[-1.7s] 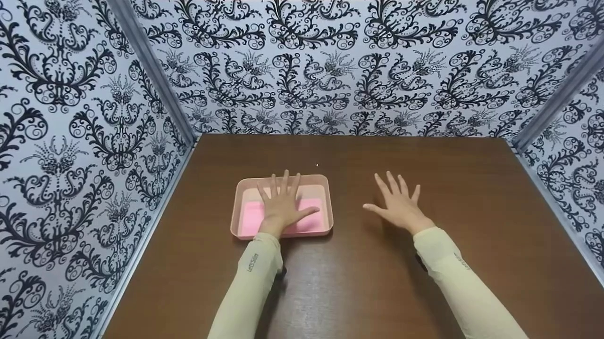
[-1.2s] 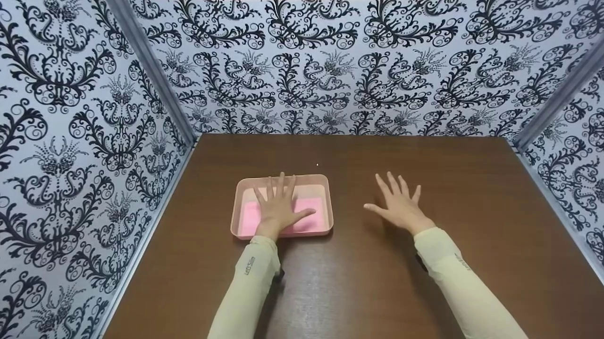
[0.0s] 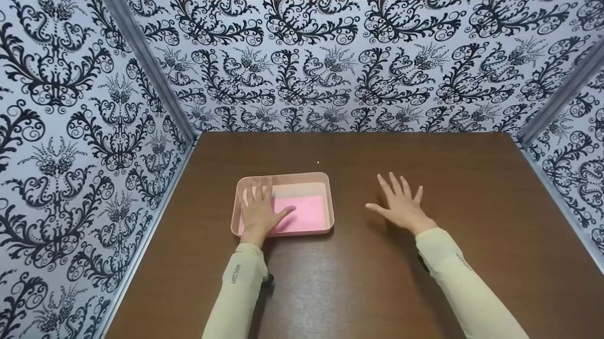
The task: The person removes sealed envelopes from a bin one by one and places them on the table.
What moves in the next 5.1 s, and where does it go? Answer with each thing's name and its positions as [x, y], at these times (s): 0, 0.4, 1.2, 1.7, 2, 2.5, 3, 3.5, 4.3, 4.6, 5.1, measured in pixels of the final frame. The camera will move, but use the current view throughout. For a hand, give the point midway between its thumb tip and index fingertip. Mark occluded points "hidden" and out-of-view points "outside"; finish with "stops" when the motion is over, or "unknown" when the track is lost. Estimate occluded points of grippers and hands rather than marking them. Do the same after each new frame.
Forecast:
left hand: [284, 196] [275, 196] [250, 197] [245, 199] [240, 200] [238, 204] stops

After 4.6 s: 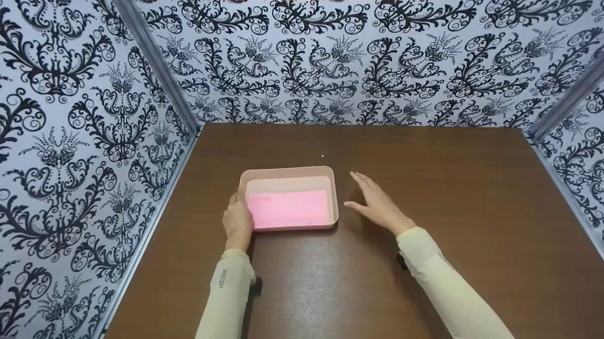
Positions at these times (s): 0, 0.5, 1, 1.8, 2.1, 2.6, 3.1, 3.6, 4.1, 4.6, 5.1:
right hand: [349, 190] [341, 190] [331, 191] [320, 195] [318, 195] [316, 197] [315, 201] [316, 191] stops

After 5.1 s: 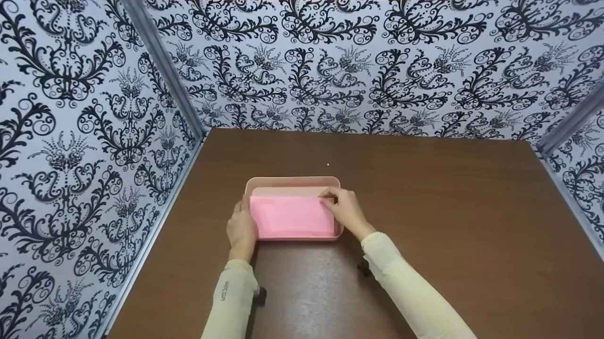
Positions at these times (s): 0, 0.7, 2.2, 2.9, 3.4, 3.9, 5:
pink envelope: [292, 217] [293, 218] [312, 194] [325, 186] [337, 177] [351, 171] [377, 169]
right hand: [322, 201] [328, 224] [355, 203] [367, 199] [379, 192] [391, 188] [417, 185]

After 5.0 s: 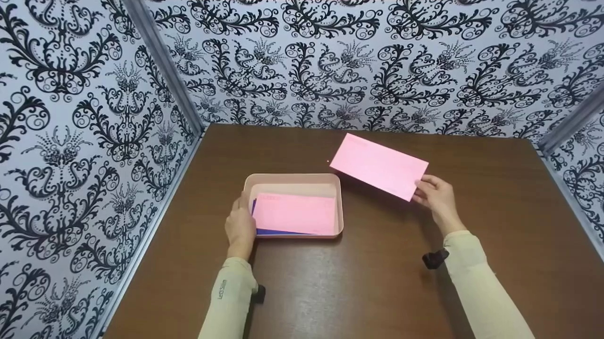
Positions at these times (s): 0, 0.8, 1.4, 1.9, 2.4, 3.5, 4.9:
pink envelope: [378, 167] [393, 179] [393, 188] [389, 188] stops
right hand: [418, 183] [435, 186] stops

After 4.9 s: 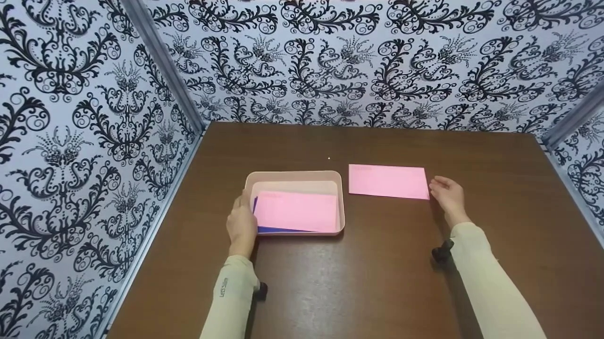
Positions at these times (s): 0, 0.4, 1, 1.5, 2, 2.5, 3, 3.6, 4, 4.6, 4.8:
right hand: [435, 183] [434, 184] [430, 184] [424, 182] [415, 181] [407, 181] [400, 182] [393, 180] [388, 180] [378, 180] [373, 181]

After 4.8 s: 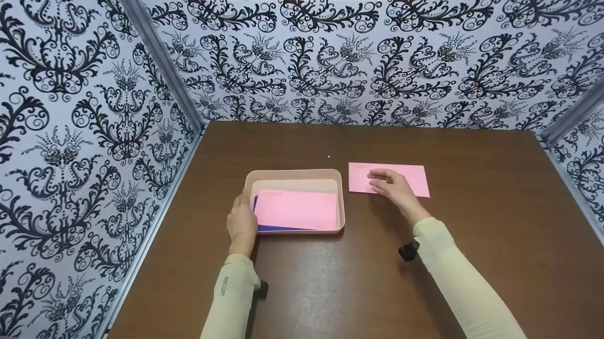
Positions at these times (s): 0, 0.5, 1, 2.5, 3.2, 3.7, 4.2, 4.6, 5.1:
right hand: [373, 179] [359, 182] [354, 184] [339, 186] [331, 187] [325, 194] [323, 198] stops

